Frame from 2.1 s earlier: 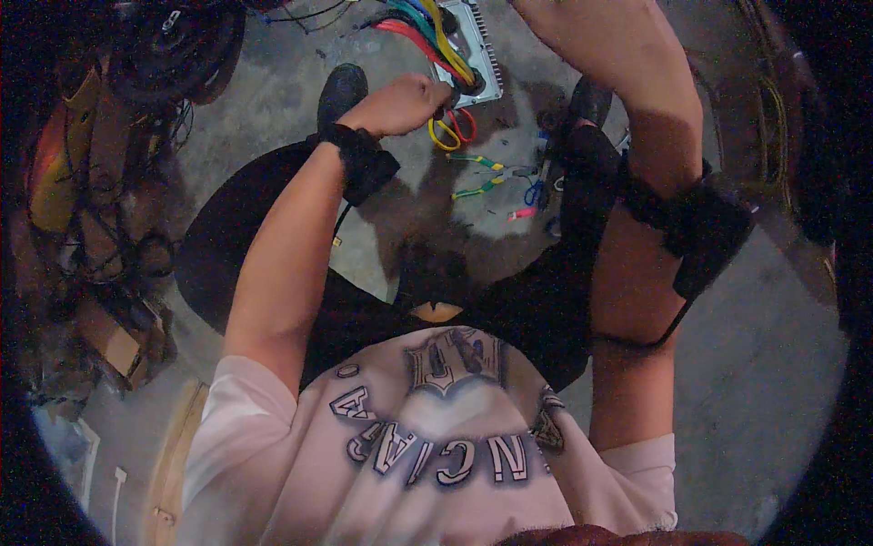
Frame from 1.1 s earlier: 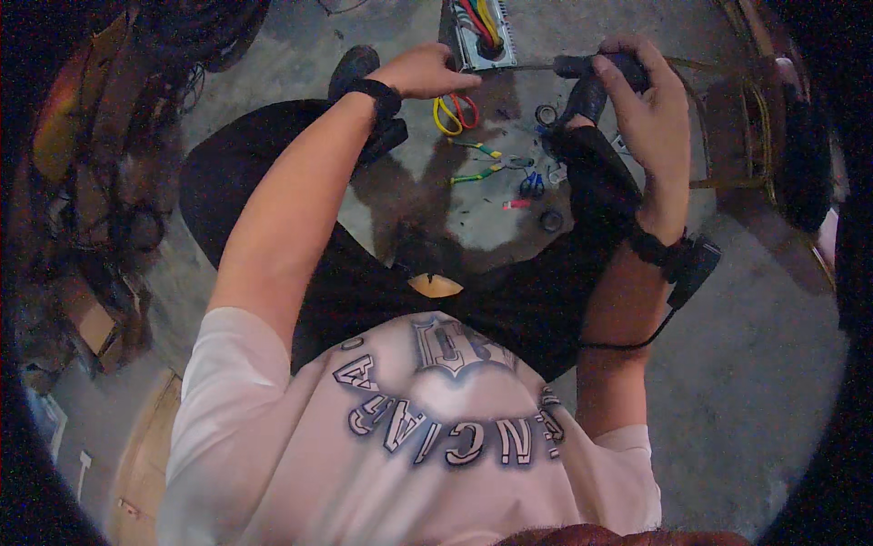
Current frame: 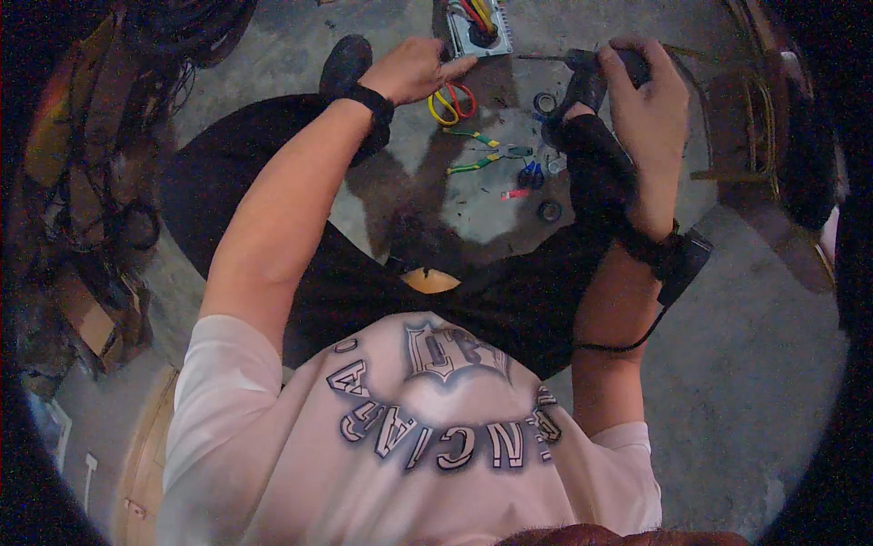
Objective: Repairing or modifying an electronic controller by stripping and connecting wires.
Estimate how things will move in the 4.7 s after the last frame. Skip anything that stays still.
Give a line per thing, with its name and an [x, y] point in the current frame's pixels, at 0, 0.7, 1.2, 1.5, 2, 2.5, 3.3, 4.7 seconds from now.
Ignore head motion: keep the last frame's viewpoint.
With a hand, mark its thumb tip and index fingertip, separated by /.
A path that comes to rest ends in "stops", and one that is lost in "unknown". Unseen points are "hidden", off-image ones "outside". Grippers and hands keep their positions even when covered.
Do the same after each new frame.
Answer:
silver controller box with colored wires: [479, 23] [481, 31] [485, 34] [487, 35] [486, 36] stops
black and red screwdriver: [589, 60] [577, 49] [583, 51] [588, 54] [613, 64] [610, 90] [498, 158] [471, 120]
left hand: [474, 64]/[431, 68] [477, 71]/[445, 73] [470, 79]/[449, 72] [469, 77]/[451, 71] [480, 74]/[451, 77] [454, 92]/[465, 103] [475, 93]/[518, 97] [461, 71]/[450, 52]
right hand: [607, 49]/[620, 45] [593, 34]/[611, 35] [602, 37]/[617, 39] [612, 42]/[624, 46] [631, 56]/[639, 48] [627, 75]/[632, 70] [512, 133]/[512, 116] [486, 79]/[488, 81]

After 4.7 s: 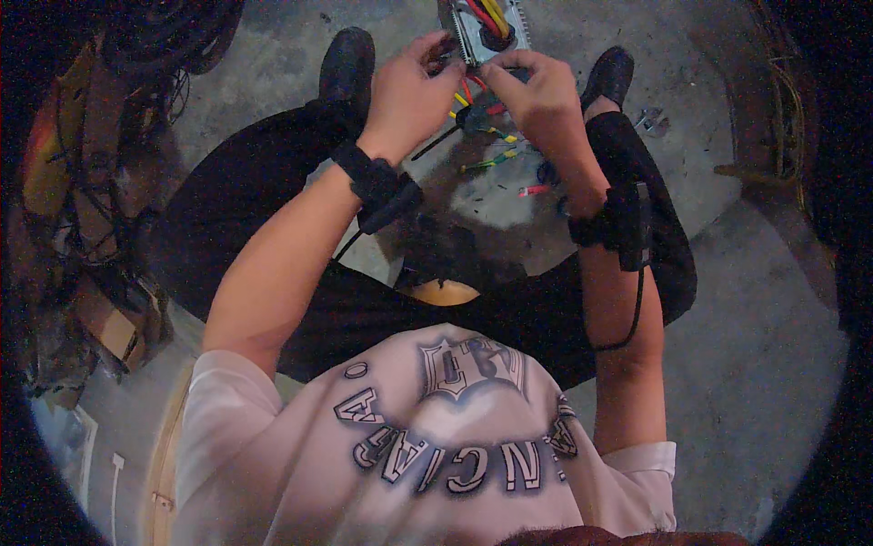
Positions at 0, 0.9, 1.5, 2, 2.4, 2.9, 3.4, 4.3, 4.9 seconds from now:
silver controller box with colored wires: [491, 27] [531, 20] [538, 22] [498, 16] stops
black and red screwdriver: [475, 115] [499, 107] [520, 122] [514, 137] [513, 151] [511, 146] [509, 141] [514, 165] [608, 102]
left hand: [461, 59]/[448, 40] [492, 33]/[491, 26] [519, 11]/outside [455, 27]/[459, 33] [524, 77]/[540, 91] [526, 60]/[536, 71] [475, 29]/[487, 43] [473, 108]/[478, 120] [460, 33]/[472, 46]
right hand: [489, 68]/[492, 70] [528, 64]/[529, 68] [543, 76]/[543, 79] [527, 97]/[533, 89] [528, 89]/[536, 77] [535, 69]/[546, 56] [519, 81]/[531, 71] [516, 120]/[524, 119] [691, 91]/[668, 92]

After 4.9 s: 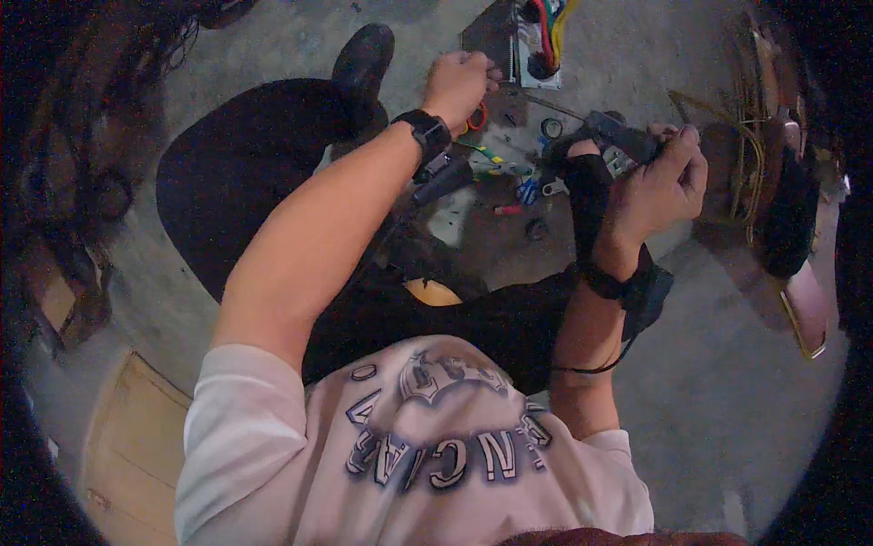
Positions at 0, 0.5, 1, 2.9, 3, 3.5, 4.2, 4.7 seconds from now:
silver controller box with colored wires: [525, 46] [525, 46] [525, 46] [525, 46] [525, 46] [525, 46] [525, 46] [403, 64]
black and red screwdriver: [614, 132] [560, 114] [501, 122] [486, 148] [485, 157] [479, 142] [484, 105] [446, 108]
left hand: [484, 59]/[491, 73] [493, 50]/[488, 69] [494, 62]/[493, 79] [374, 169]/[376, 158] [367, 162]/[378, 150] [349, 163]/[356, 146] [362, 78]/[367, 77] [399, 96]/[393, 106]
right hand: [684, 126]/[664, 127] [572, 113]/[582, 123] [470, 133]/[490, 139] [439, 137]/[444, 134] [466, 116]/[473, 118] [472, 100]/[473, 102] [467, 54]/[463, 43] [438, 108]/[443, 64]

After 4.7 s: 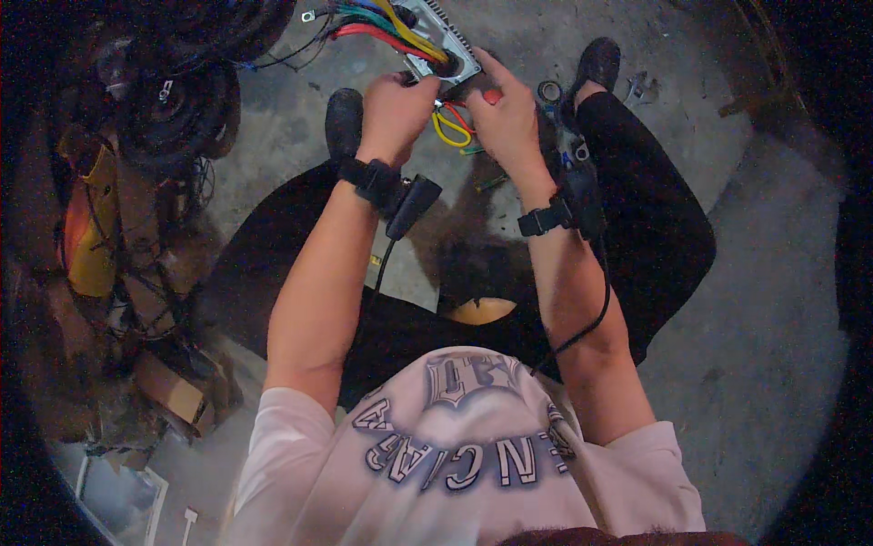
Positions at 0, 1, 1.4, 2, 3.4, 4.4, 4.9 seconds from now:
silver controller box with colored wires: [435, 48] [440, 51] [440, 54] [445, 53] [451, 51] stops
black and red screwdriver: [480, 96] [545, 108] [583, 57] [553, 39] [515, 44] [551, 51] [543, 10]
right hand: [472, 95]/[477, 54] [555, 53]/[560, 42] [663, 15]/[649, 4] outside outside [564, 14]/[582, 18] outside

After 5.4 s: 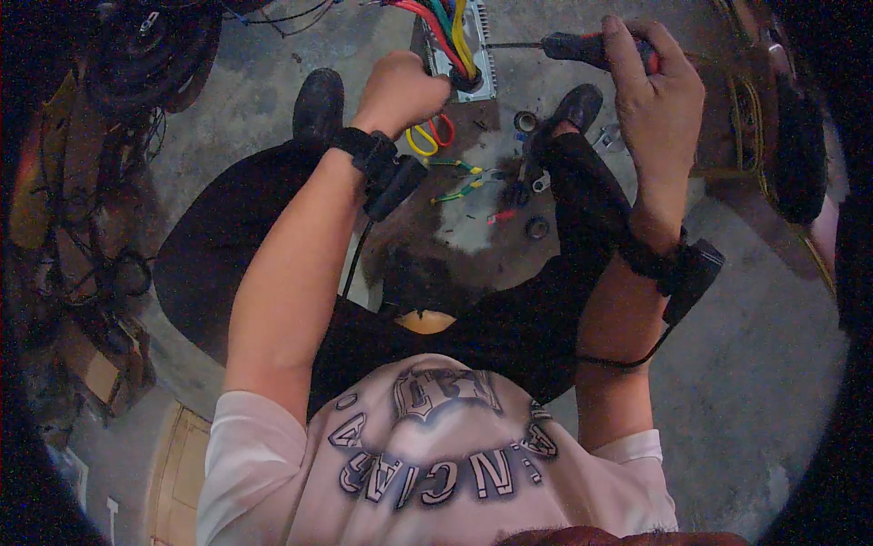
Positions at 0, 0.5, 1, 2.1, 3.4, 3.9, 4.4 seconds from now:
black and red screwdriver: [581, 49] [579, 48] [574, 46] [551, 41] [586, 45] [579, 88] [573, 85]
right hand: [607, 23]/[615, 28] [601, 23]/[610, 28] [596, 23]/[608, 25] [552, 49]/[577, 25] [607, 57]/[617, 32] [603, 92]/[611, 68] [590, 86]/[600, 61]

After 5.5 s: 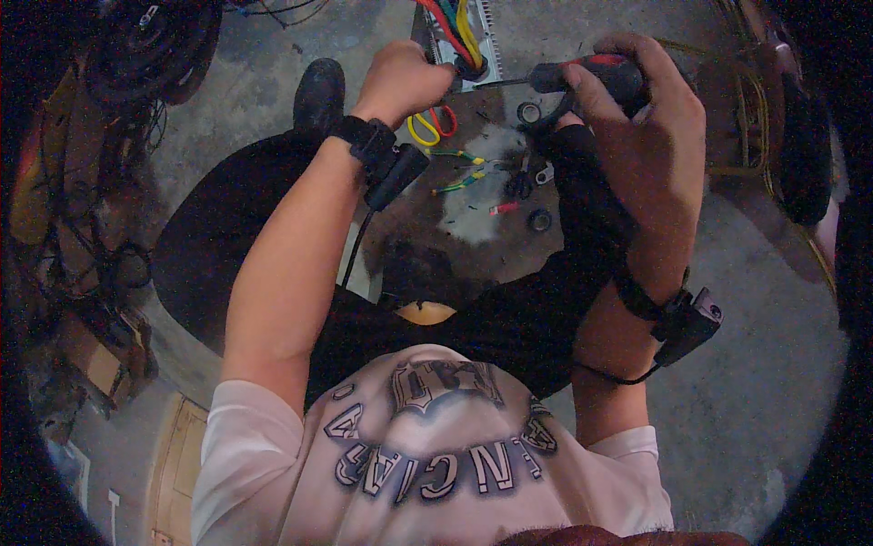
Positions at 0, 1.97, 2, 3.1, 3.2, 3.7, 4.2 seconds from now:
black and red screwdriver: [565, 76] [540, 106] [540, 106] [529, 123] [534, 122] [542, 114] [559, 113]
right hand: [577, 76]/[603, 55] [549, 113]/[550, 73] [547, 115]/[550, 75] [548, 148]/[561, 114] [554, 142]/[573, 110] [567, 132]/[573, 101] [583, 133]/[599, 99]

